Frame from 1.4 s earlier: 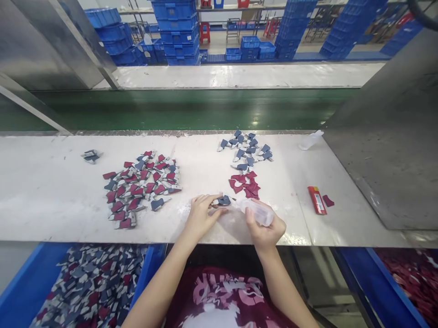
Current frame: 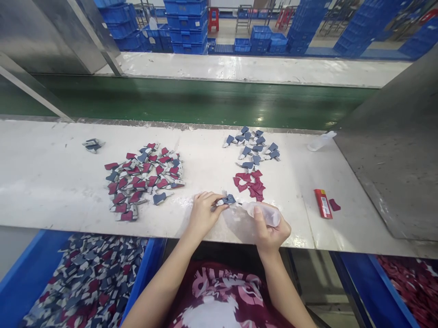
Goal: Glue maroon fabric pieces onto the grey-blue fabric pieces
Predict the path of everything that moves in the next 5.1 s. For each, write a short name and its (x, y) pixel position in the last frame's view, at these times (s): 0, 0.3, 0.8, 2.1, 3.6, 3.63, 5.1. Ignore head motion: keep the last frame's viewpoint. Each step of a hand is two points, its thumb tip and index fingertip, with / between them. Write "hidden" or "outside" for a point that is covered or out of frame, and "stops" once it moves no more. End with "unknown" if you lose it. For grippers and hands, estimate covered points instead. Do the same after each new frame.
translucent glue bottle: (264, 213) (256, 213) (248, 210) (297, 192) stops
grey-blue fabric piece: (227, 200) (228, 201) (226, 201) (219, 195) (228, 200) (228, 200) (237, 205)
maroon fabric piece: hidden hidden hidden (257, 189) (232, 202) (232, 201) hidden
left hand: (227, 206)/(226, 199) (228, 206)/(227, 200) (227, 205)/(227, 201) (219, 198)/(219, 194) (231, 208)/(230, 198) (230, 208)/(230, 198) (236, 213)/(236, 201)
right hand: (257, 207)/(257, 206) (249, 208)/(250, 205) (243, 206)/(244, 202) (249, 189)/(255, 178) (234, 201)/(237, 198) (234, 201)/(237, 199) (245, 209)/(237, 196)

